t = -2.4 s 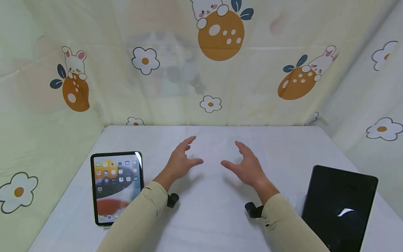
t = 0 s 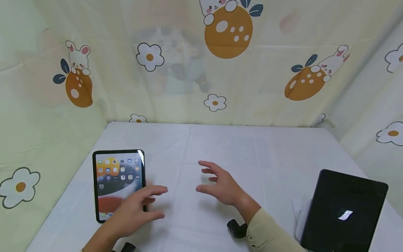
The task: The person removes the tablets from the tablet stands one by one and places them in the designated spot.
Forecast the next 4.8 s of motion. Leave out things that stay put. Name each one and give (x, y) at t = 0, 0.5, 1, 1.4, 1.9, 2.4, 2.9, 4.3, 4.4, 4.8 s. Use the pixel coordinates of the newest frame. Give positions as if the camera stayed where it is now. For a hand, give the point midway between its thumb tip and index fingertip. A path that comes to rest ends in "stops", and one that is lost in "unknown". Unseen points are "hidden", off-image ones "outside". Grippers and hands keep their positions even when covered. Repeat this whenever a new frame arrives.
small tablet with colorful home screen: (120, 186) (120, 186) (120, 186) (120, 186) (120, 186) (120, 186) (120, 186) (119, 184) (120, 183) (123, 178)
left hand: (176, 199) (160, 194) (135, 187) (111, 170) (109, 165) (111, 168) (115, 168) (115, 164) (116, 163) (118, 160)
right hand: (204, 173) (200, 171) (195, 169) (193, 168) (185, 164) (167, 162) (151, 168) (144, 165) (145, 164) (148, 160)

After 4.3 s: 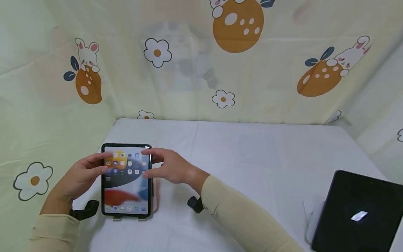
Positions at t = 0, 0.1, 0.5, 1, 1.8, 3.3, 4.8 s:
small tablet with colorful home screen: (127, 181) (127, 180) (131, 175) (140, 168) (162, 163) (202, 165) (203, 176)
left hand: (123, 160) (124, 160) (126, 156) (136, 148) (157, 142) (198, 140) (199, 151)
right hand: (151, 162) (152, 161) (155, 157) (164, 147) (187, 141) (228, 145) (227, 156)

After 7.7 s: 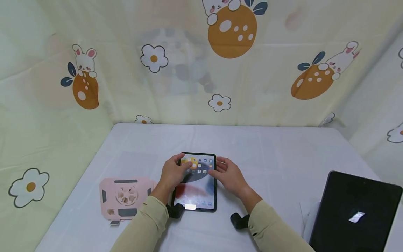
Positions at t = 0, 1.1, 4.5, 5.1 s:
left hand: (195, 157) (196, 157) (326, 192) (335, 195)

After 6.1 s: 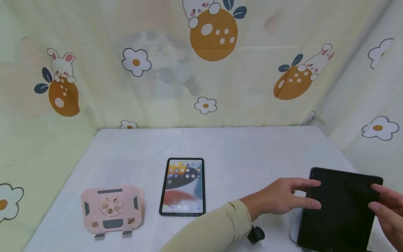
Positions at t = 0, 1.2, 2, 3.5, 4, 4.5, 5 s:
large black tablet with dark screen: (340, 212) (310, 201) (276, 191) (236, 177) (232, 176) stops
left hand: (321, 192) (292, 172) (261, 164) (226, 154) (221, 154) stops
right hand: (370, 189) (340, 173) (305, 164) (262, 151) (256, 151) (252, 152) (250, 152)

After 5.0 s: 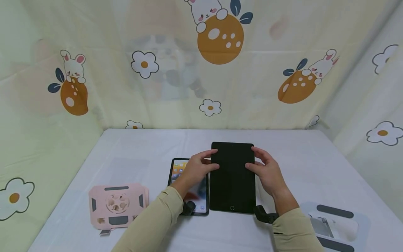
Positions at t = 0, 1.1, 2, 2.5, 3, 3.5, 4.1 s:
large black tablet with dark screen: (232, 178) (231, 182) (231, 186) stops
left hand: (224, 156) (224, 161) (222, 161) (222, 163) stops
right hand: (254, 153) (251, 160) (251, 165) (250, 166) (251, 166) (251, 168) (249, 169)

